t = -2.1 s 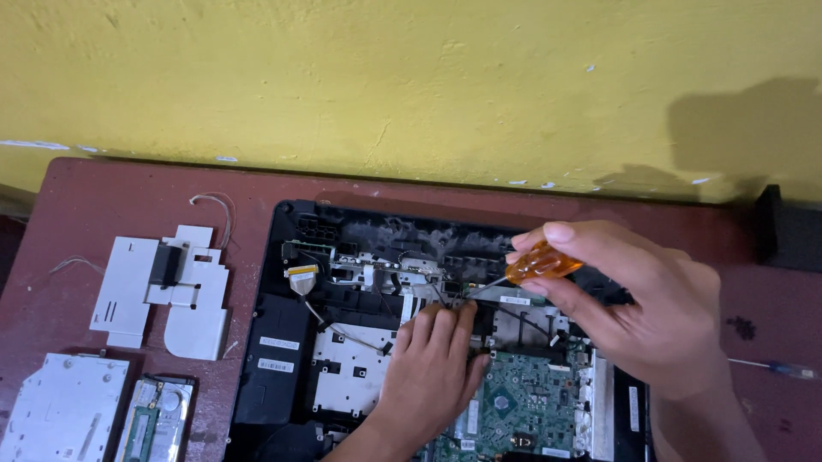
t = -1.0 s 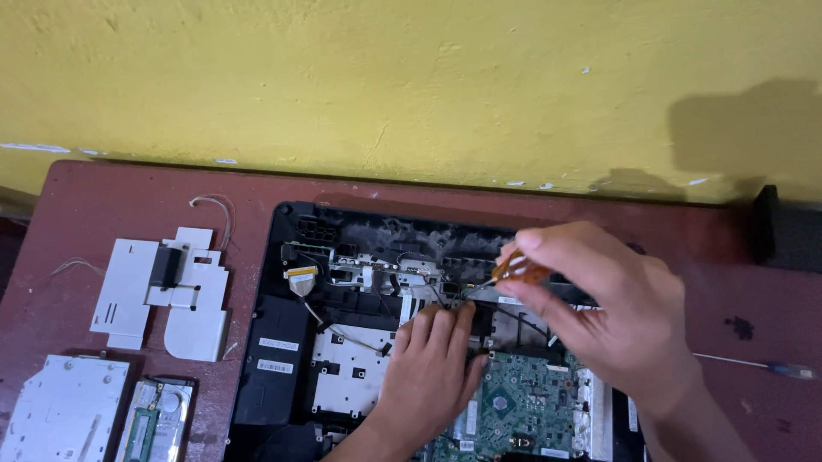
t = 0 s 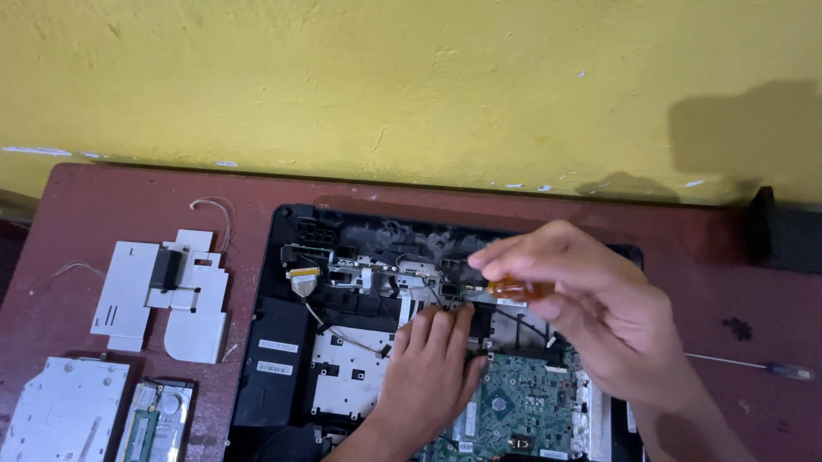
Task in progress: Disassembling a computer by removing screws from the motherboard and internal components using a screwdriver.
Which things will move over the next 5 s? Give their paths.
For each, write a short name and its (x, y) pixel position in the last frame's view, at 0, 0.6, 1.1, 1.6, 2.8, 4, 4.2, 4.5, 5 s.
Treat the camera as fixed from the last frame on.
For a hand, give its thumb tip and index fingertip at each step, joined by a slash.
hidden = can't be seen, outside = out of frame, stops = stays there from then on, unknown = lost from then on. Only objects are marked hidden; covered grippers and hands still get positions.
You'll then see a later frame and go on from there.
orange-handled screwdriver: (511, 289) (566, 294) (549, 295) (552, 306) (518, 297) outside outside outside outside
tiny dark screw: hidden hidden hidden hidden hidden (565, 353) (634, 405) (626, 461) outside
left hand: (484, 359)/(468, 307) (485, 361)/(467, 308) (485, 360)/(467, 307) (484, 363)/(467, 309) (483, 364)/(466, 310) (494, 362)/(481, 318) outside/(560, 432) outside outside
right hand: (537, 299)/(500, 267) (602, 277)/(555, 284) (594, 290)/(524, 290) (575, 312)/(516, 314) (530, 318)/(513, 267) outside outside outside outside

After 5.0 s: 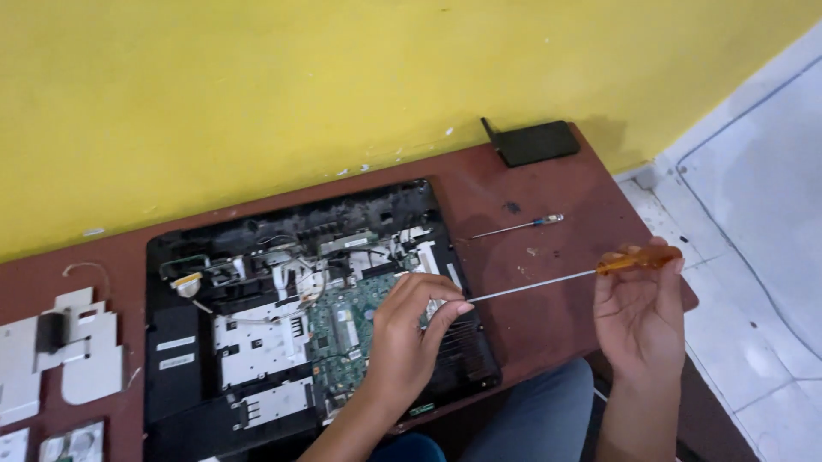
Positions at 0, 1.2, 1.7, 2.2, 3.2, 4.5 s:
orange-handled screwdriver: (593, 272) (652, 280) (651, 283) (647, 275) (510, 183) (401, 152)
tiny dark screw: (467, 302) (562, 257) hidden hidden hidden hidden
left hand: (464, 301)/(461, 303) (550, 264)/(563, 247) (549, 264)/(567, 242) (497, 267)/(493, 256) (388, 332)/(357, 292) (388, 319)/(367, 302)
right hand: (677, 260)/(653, 243) (701, 311)/(692, 302) (703, 313)/(692, 304) (695, 305)/(685, 296) (553, 171)/(560, 139) (404, 149)/(406, 119)

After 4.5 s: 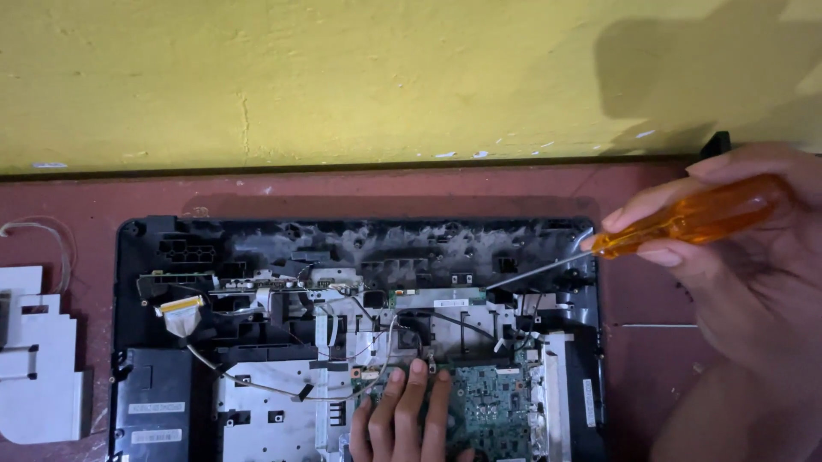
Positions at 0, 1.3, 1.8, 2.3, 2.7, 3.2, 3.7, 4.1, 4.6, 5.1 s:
orange-handled screwdriver: (642, 235) (582, 335) (506, 354) (568, 340) (635, 364) (636, 317) (651, 348) (648, 385) (642, 364) (624, 388)
right hand: (651, 230)/(697, 178) (614, 404)/(596, 326) (637, 401)/(582, 447) (731, 337)/(627, 363) (684, 417)/(660, 359) (708, 305)/(611, 308) (726, 357)/(598, 361) outside/(617, 354) (707, 337)/(570, 363) (708, 413)/(598, 374)

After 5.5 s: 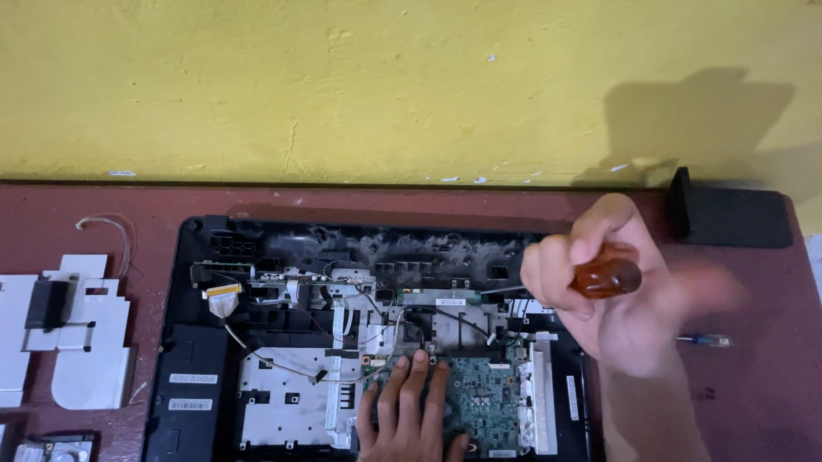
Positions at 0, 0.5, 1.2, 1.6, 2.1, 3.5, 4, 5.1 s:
orange-handled screwdriver: (591, 278) (589, 284) (592, 321) (599, 300) (609, 303) (597, 298) (610, 312) (577, 292)
right hand: (714, 284)/(580, 267) (647, 261)/(552, 294) (635, 313)/(544, 343) (636, 328)/(588, 289) (656, 279)/(569, 315) (683, 292)/(611, 315) (628, 327)/(609, 302) (644, 298)/(568, 261)

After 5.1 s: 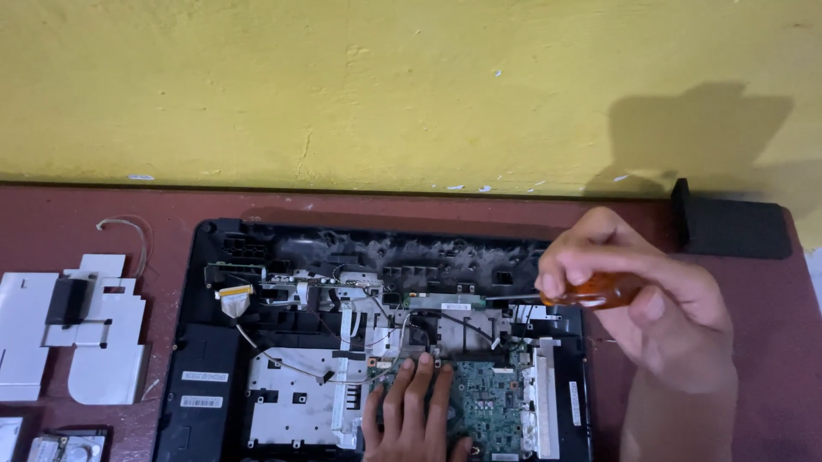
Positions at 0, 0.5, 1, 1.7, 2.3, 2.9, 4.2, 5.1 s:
orange-handled screwdriver: (578, 294) (573, 307) (551, 272) (564, 273) (566, 268) (565, 264) (729, 362) outside
tiny dark screw: hidden hidden hidden (489, 298) (491, 305) (488, 300) (537, 360) outside
left hand: (478, 424)/(447, 369) (478, 426)/(447, 369) (480, 426)/(447, 365) (477, 421)/(446, 364) (478, 422)/(447, 365) (479, 424)/(447, 366) (484, 434)/(460, 374) outside
right hand: (642, 299)/(570, 264) (584, 333)/(561, 296) (540, 309)/(566, 248) (548, 299)/(581, 237) (555, 290)/(577, 223) (552, 287)/(576, 224) (704, 366)/outside outside

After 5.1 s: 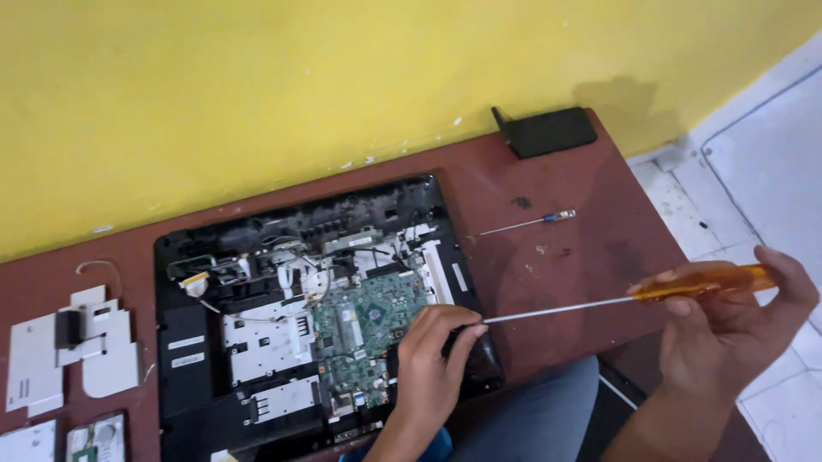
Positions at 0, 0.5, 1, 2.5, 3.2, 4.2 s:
orange-handled screwdriver: (642, 295) (590, 327) (546, 326) (529, 305) (495, 302) (495, 302)
tiny dark screw: (483, 322) (522, 278) hidden hidden hidden hidden
left hand: (480, 327)/(478, 322) (514, 285)/(524, 274) (556, 255)/(555, 263) (372, 376)/(360, 361) (362, 452)/(331, 426) (363, 447)/(341, 431)
right hand: (671, 293)/(762, 262) (602, 336)/(650, 345) (566, 337)/(564, 334) (548, 329)/(555, 320) (369, 272)/(365, 246) (363, 251)/(352, 233)

